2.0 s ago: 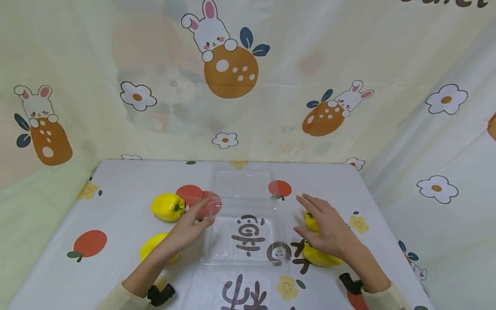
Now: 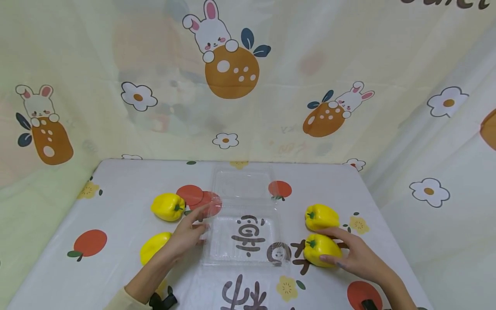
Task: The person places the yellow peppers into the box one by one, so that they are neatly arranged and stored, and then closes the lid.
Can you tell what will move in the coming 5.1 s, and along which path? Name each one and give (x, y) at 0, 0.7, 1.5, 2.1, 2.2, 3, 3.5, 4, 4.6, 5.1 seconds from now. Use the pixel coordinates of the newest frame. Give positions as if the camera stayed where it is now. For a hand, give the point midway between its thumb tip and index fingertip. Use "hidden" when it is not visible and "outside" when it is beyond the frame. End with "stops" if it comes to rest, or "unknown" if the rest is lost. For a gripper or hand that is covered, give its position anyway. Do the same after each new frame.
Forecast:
yellow bell pepper: (322, 251) (323, 250) (321, 248) (319, 246) (318, 245) (305, 242) (297, 239) (284, 239) (271, 242) (265, 245)
right hand: (321, 241) (325, 241) (325, 240) (322, 236) (321, 236) (309, 233) (301, 232) (289, 232) (276, 235) (268, 240)

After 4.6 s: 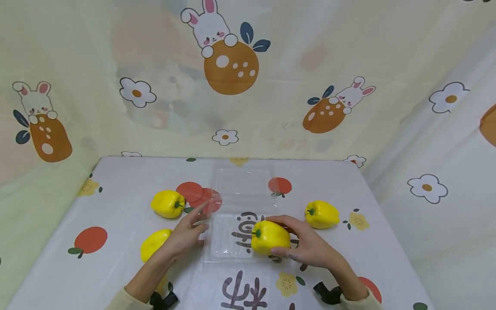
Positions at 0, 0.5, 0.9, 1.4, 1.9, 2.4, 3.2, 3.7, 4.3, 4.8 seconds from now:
yellow bell pepper: (270, 239) (265, 242) stops
right hand: (275, 232) (268, 236) (264, 239) stops

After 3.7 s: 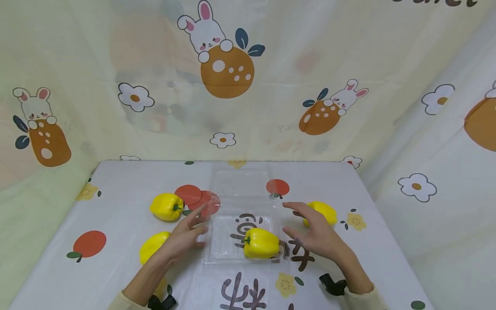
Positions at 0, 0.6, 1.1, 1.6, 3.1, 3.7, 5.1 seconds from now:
yellow bell pepper: (321, 214) (321, 214) (321, 214) (319, 216) (318, 216) (314, 214) (299, 211)
right hand: (290, 215) (316, 205) (326, 206) (324, 210) (323, 210) (319, 208) (303, 205)

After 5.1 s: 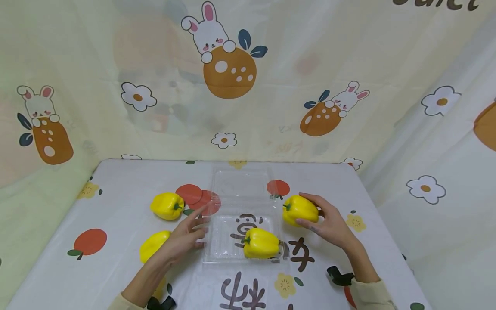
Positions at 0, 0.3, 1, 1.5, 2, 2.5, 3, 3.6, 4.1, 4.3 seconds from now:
yellow bell pepper: (300, 211) (299, 211) (286, 212) (280, 211) (275, 211) (269, 211) (263, 210) (260, 213) stops
right hand: (304, 205) (302, 205) (289, 207) (283, 206) (279, 207) (272, 206) (268, 206) (268, 210) stops

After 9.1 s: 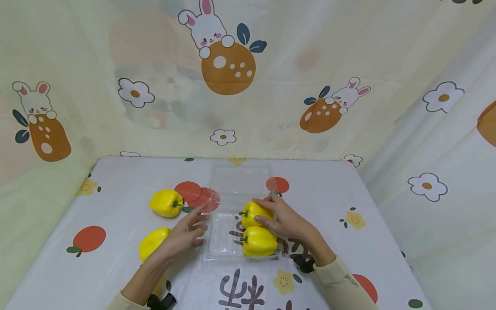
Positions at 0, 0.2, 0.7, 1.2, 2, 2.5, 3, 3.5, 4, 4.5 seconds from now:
right hand: (261, 209) (260, 211) (259, 212) (258, 212) (260, 212) (261, 212) (268, 211) (281, 211) (285, 219) (283, 220)

